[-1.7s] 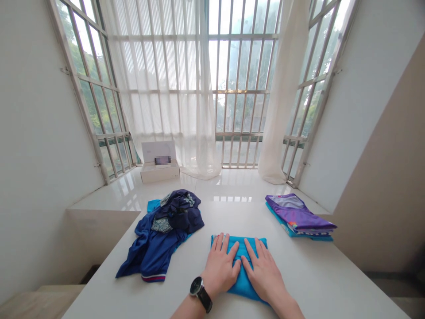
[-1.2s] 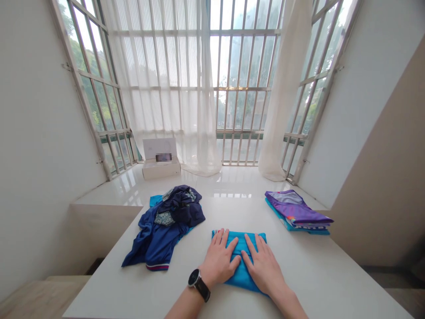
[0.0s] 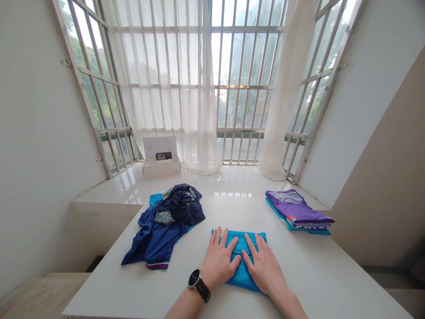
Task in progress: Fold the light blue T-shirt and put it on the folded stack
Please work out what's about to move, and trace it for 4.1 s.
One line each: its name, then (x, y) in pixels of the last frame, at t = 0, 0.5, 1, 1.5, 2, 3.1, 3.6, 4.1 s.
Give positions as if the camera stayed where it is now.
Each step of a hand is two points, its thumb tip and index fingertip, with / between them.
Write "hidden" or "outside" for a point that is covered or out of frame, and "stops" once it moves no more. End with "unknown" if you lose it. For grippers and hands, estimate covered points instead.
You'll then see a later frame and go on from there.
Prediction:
light blue T-shirt: (240, 260) (240, 260) (240, 260) (240, 260) (240, 260) (249, 276) (238, 265) (229, 243)
left hand: (242, 258)/(238, 237) (242, 257)/(238, 238) (241, 256)/(238, 238) (240, 258)/(238, 240) (267, 301)/(250, 247) (249, 270)/(260, 268) (219, 234)/(237, 244) (211, 223)/(226, 224)
right hand: (243, 251)/(247, 235) (243, 251)/(246, 235) (242, 251)/(245, 235) (246, 254)/(250, 238) (248, 256)/(248, 240) (314, 287)/(289, 266) (287, 278)/(246, 273) (251, 250)/(238, 245)

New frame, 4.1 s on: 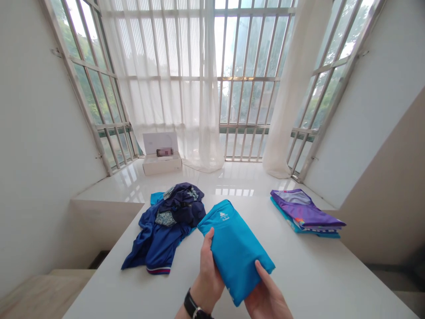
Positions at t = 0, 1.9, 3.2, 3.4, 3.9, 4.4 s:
light blue T-shirt: (236, 251) hidden (305, 207) stops
left hand: (216, 228)/(231, 228) (235, 213)/(243, 215) (218, 203)/(219, 199) (193, 203)/(192, 191) (191, 202)/(193, 201) (186, 204)/(179, 195)

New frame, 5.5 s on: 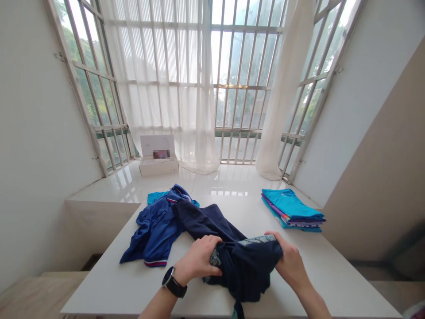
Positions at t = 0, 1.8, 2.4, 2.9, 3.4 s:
dark navy shirt with patterned sleeves: (236, 257) (219, 274) (222, 273) (214, 265) (219, 270)
left hand: (218, 275)/(223, 242) (194, 275)/(200, 251) (211, 250)/(210, 240) (200, 284)/(206, 262) unknown

